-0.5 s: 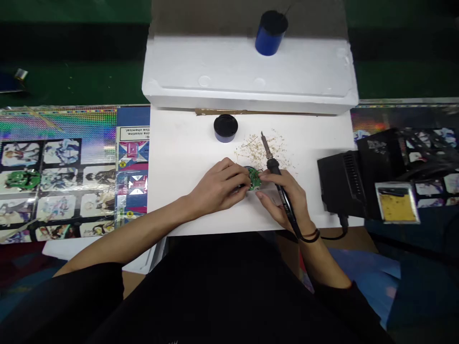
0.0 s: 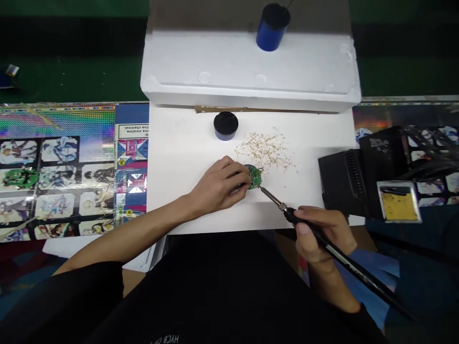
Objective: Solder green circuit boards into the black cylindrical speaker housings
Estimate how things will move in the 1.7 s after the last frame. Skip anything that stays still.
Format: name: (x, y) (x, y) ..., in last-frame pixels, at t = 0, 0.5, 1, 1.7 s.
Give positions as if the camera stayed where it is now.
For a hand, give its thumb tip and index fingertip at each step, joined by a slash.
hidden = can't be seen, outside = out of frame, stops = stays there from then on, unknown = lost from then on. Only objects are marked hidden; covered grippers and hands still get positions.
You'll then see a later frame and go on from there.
black soldering iron: (321, 240) (314, 245) (314, 243) (316, 242)
right hand: (295, 221)/(297, 214) (282, 219)/(285, 218) (283, 216)/(285, 216) (286, 213)/(286, 215)

